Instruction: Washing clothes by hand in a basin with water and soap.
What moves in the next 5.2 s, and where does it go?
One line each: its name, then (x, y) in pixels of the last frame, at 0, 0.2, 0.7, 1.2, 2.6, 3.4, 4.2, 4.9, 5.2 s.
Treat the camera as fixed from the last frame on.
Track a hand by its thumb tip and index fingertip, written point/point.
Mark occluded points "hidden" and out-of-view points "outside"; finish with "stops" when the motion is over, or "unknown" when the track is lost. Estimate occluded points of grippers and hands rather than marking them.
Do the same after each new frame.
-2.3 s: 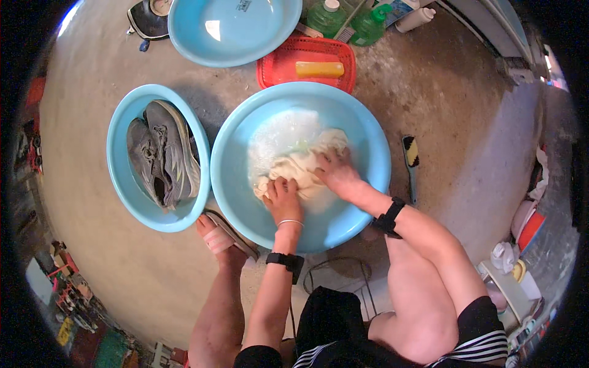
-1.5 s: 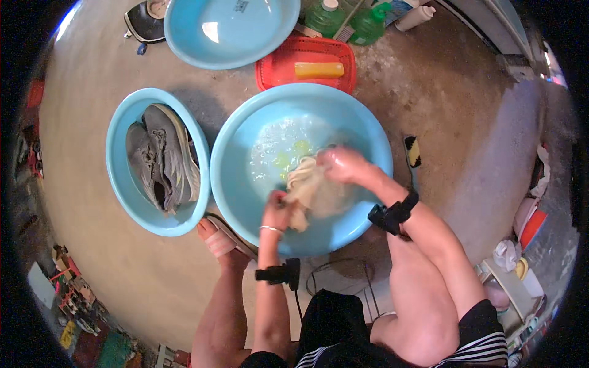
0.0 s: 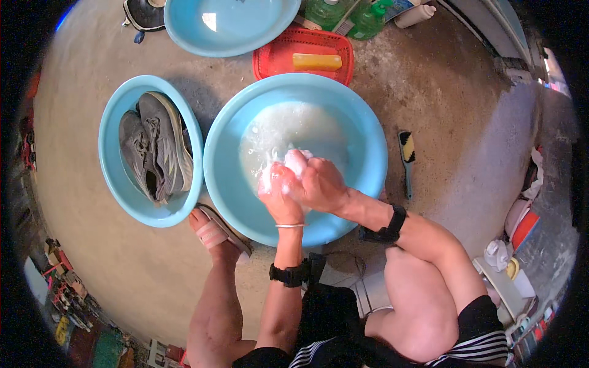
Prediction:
cream-white cloth garment: (286, 171) (285, 181) (282, 162) (282, 138) (282, 162) (290, 138) (285, 156) (279, 165) (270, 168)
left hand: (278, 168)/(279, 166) (280, 171)/(283, 169) (289, 189)/(282, 172) (277, 173)/(265, 159) (262, 165)/(271, 154) (283, 177)/(263, 159) (282, 189)/(277, 172) (253, 166)/(261, 157) (251, 164)/(263, 151)
right hand: (281, 176)/(292, 163) (290, 176)/(297, 171) (317, 164)/(305, 153) (304, 157)/(293, 137) (283, 168)/(292, 161) (316, 163)/(316, 147) (309, 156)/(302, 146) (294, 177)/(281, 169) (275, 198)/(277, 175)

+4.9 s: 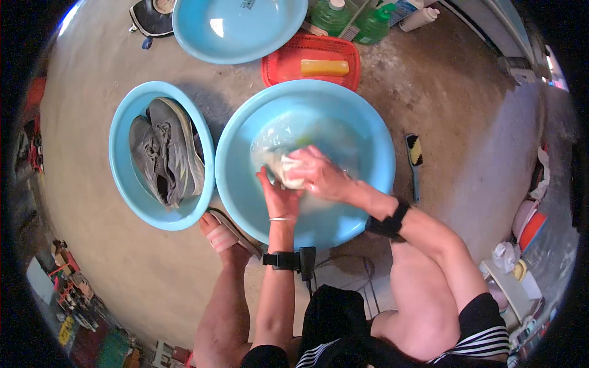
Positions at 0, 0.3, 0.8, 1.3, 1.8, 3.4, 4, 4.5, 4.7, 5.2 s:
cream-white cloth garment: (289, 169) (280, 172) (303, 185) (298, 173) (287, 161) (307, 177) (306, 184) (304, 171) (300, 158) (281, 187)
left hand: (263, 171)/(271, 161) (262, 168)/(273, 155) (283, 173)/(284, 176) (299, 196)/(292, 184) (294, 185)/(286, 169) (283, 179)/(287, 181) (282, 195)/(273, 189) (297, 198)/(292, 186) (278, 176)/(261, 168) (259, 174)/(276, 160)
right hand: (304, 181)/(291, 173) (286, 202)/(287, 179) (303, 163)/(305, 158) (328, 177)/(322, 167) (315, 169)/(303, 148) (321, 160)/(325, 157) (326, 172)/(322, 162) (331, 162)/(322, 153) (331, 146)/(328, 120) (297, 195)/(288, 187)

